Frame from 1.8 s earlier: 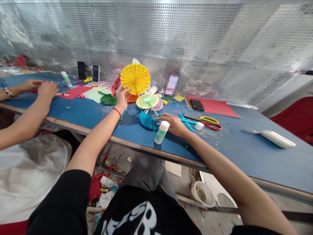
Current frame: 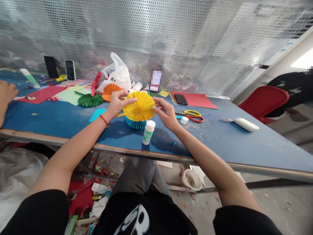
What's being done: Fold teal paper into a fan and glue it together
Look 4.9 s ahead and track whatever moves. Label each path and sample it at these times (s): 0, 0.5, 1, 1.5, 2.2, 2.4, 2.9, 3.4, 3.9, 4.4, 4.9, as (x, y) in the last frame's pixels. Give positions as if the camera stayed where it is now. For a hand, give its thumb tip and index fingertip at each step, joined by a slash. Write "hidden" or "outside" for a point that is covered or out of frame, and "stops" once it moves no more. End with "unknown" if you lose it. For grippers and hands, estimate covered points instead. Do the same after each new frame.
yellow paper fan: (139, 106) (138, 107) (144, 108) (145, 108) (146, 102) (146, 102) (150, 97) (104, 58) (106, 63) (162, 63) (190, 82)
left hand: (138, 100)/(132, 100) (136, 99)/(130, 100) (138, 114)/(138, 105) (139, 115)/(135, 112) (136, 113)/(137, 105) (136, 112)/(138, 103) (134, 109)/(135, 103) (109, 84)/(109, 82) (110, 86)/(110, 85) unknown
right hand: (152, 107)/(149, 99) (151, 107)/(149, 102) (158, 104)/(154, 102) (155, 105)/(155, 98) (150, 113)/(157, 91) (152, 110)/(158, 94) (158, 106)/(163, 95) (160, 103)/(171, 87) (153, 107)/(158, 96) (137, 99)/(140, 104) (168, 97)/(167, 106)

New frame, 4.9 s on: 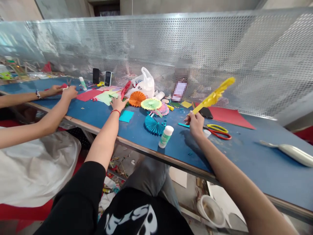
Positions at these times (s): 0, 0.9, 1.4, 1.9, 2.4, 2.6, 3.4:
yellow paper fan: (216, 95) (204, 94) (203, 95) (175, 110) stops
dark green paper fan: (124, 104) (128, 107) (136, 106) stops
orange paper fan: (137, 99) (137, 99) (137, 99) (141, 98) (144, 98) stops
light green and yellow paper fan: (151, 103) (151, 103) (151, 103) (151, 103) (149, 93) (160, 89) (157, 90)
right hand: (190, 107)/(189, 115) (184, 108)/(183, 116) (182, 108)/(182, 116) (165, 115)/(169, 116) (160, 108)/(159, 110) (159, 109)/(158, 111) (153, 111)/(155, 111)

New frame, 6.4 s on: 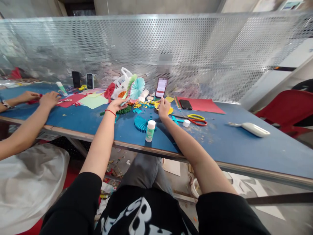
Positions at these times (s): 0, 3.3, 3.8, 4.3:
orange paper fan: (122, 95) (122, 108) stops
light green and yellow paper fan: (131, 85) (85, 95) stops
left hand: (129, 99)/(129, 100) (112, 113)/(110, 115) unknown
right hand: (164, 95)/(158, 103) (151, 99)/(149, 106) stops

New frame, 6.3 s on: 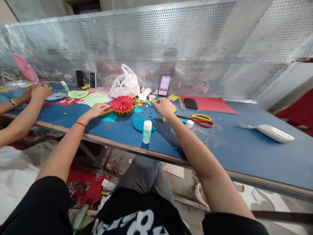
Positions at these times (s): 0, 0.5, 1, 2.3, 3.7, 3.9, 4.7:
yellow paper fan: (172, 108) (158, 89) (153, 95) (122, 100) (122, 103) stops

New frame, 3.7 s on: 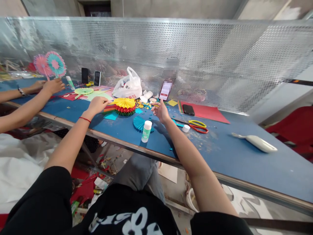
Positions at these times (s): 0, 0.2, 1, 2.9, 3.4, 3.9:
yellow paper fan: (125, 102) (125, 102) (125, 102) (155, 98) (157, 99) (162, 94)
red paper fan: (125, 110) (125, 110) (125, 110) (153, 106) (156, 108) (161, 106)
left hand: (110, 102)/(107, 107) (113, 104)/(106, 108) (112, 110)/(107, 106) unknown
right hand: (161, 96)/(151, 105) (161, 95)/(151, 105) (157, 98)/(148, 108) (159, 97)/(158, 98) (161, 98)/(160, 98) (166, 94)/(165, 93)

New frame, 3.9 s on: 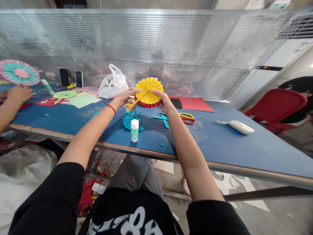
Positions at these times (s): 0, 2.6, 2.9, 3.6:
yellow paper fan: (149, 91) (218, 98) stops
red paper fan: (149, 103) (218, 103) stops

